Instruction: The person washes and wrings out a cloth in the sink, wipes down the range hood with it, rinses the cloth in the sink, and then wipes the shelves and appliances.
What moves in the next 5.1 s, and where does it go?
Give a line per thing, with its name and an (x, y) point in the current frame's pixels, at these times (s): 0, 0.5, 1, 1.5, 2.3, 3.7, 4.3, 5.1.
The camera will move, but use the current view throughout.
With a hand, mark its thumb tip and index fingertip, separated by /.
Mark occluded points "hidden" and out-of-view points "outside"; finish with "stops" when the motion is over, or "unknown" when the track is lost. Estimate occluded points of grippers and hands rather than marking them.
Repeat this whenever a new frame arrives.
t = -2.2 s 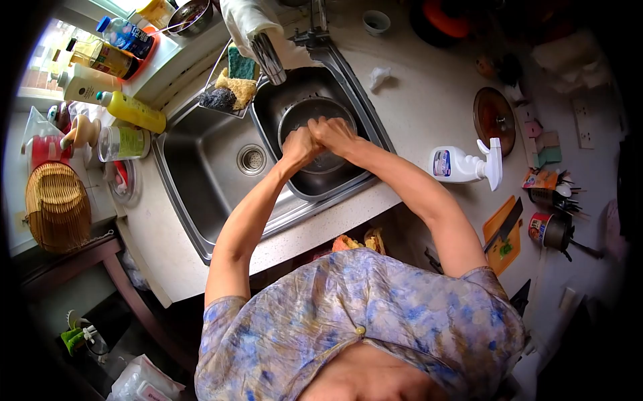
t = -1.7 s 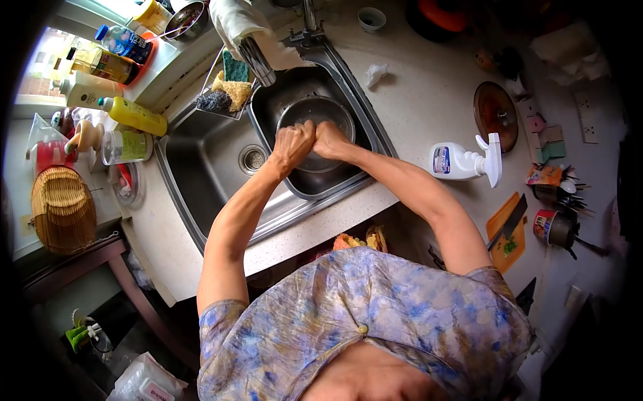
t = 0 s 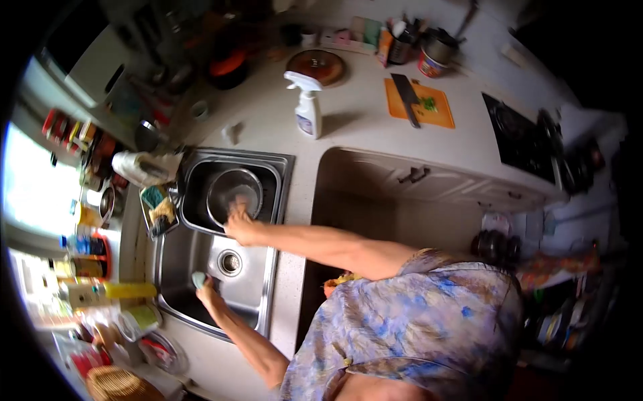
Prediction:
grey-green cleaning cloth: (199, 279) (266, 214) (483, 178) (530, 188) (540, 151) (546, 165) (568, 183) (576, 167)
left hand: (204, 274)/(201, 273) (264, 229)/(253, 213) (505, 150)/(495, 162) (543, 179)/(539, 180) (536, 146)/(537, 152) (543, 164)/(540, 166) (588, 124)/(586, 112) unknown
right hand: (220, 246)/(218, 234) (269, 219)/(265, 216) (491, 160)/(467, 165) (537, 186)/(533, 181) (544, 151)/(545, 147) (546, 172)/(547, 166) (568, 185)/(567, 186) (579, 171)/(578, 170)

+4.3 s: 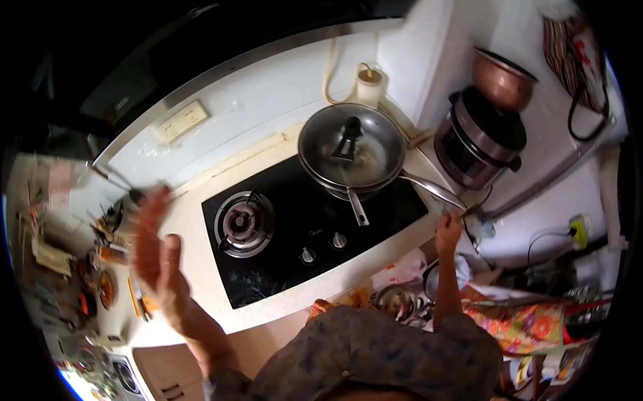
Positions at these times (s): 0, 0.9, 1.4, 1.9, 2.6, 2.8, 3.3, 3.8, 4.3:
grey-green cleaning cloth: (443, 209) (422, 202) (351, 65) outside (109, 86) (83, 78) (110, 116) (80, 104) hidden
right hand: (445, 214)/(447, 215) (436, 210)/(433, 203) (362, 63)/(368, 37) (131, 18)/(106, 6) (124, 86)/(106, 98) (96, 73)/(76, 82) (119, 113)/(102, 128) (93, 93)/(76, 107) unknown

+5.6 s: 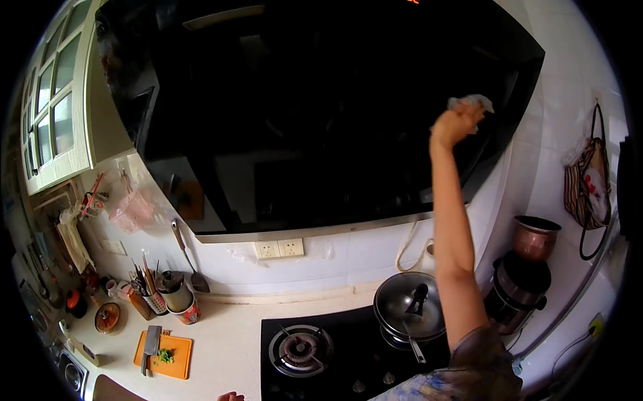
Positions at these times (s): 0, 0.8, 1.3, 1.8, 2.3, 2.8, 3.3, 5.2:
grey-green cleaning cloth: (469, 106) (353, 85) (341, 64) (337, 66) (353, 72) (247, 82) (473, 119) hidden
left hand: (237, 391)/(239, 388) (243, 396)/(244, 394) (256, 391)/(258, 388) (265, 390)/(266, 387) (263, 393)/(264, 391) (251, 395)/(254, 392) outside/(249, 399) unknown
right hand: (461, 96)/(476, 93) (354, 98)/(345, 86) (343, 78)/(332, 72) (342, 79)/(333, 74) (359, 83)/(344, 73) (254, 105)/(243, 85) (467, 104)/(478, 103) unknown

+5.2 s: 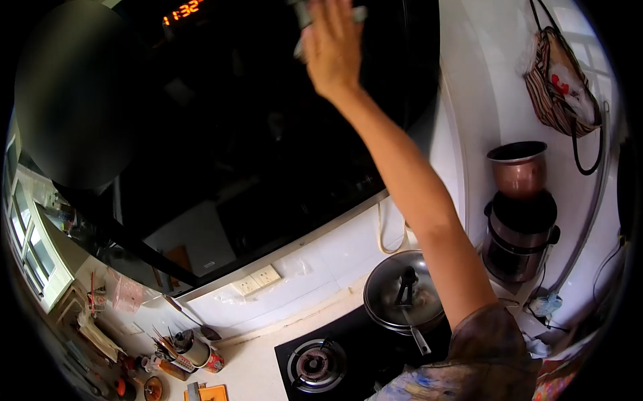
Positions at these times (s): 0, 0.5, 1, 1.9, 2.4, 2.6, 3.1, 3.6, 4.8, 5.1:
grey-green cleaning cloth: hidden (364, 155) (326, 191) (373, 151) (287, 104) (233, 93) (144, 168) (172, 263) (61, 236) (175, 290)

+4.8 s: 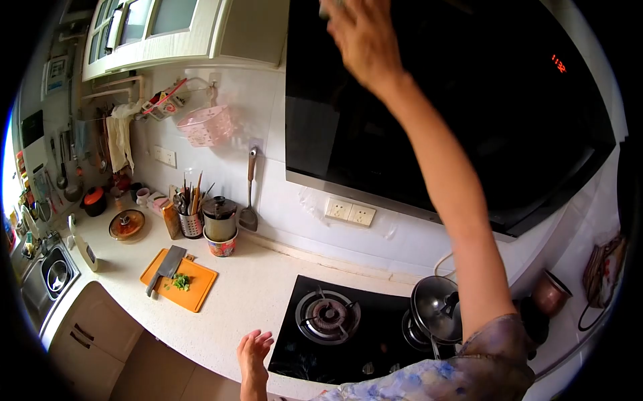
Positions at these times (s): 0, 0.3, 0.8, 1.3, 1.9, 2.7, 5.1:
grey-green cleaning cloth: (327, 8) (320, 168) (278, 66) (283, 88) (289, 113) (293, 50) hidden
left hand: (253, 334)/(260, 332) (242, 347)/(246, 347) (245, 342)/(250, 342) (228, 358)/(234, 355) (221, 363)/(226, 362) (242, 306)/(248, 306) unknown
right hand: (334, 30)/(328, 5) (328, 174)/(316, 168) (293, 80)/(282, 65) outside (308, 110)/(293, 104) (314, 66)/(302, 53) unknown

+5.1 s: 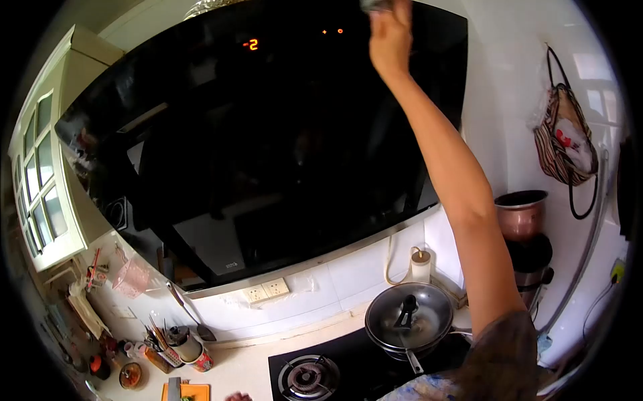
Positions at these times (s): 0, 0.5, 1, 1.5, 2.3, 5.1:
grey-green cleaning cloth: hidden (360, 40) (349, 54) (344, 55) (347, 53) hidden

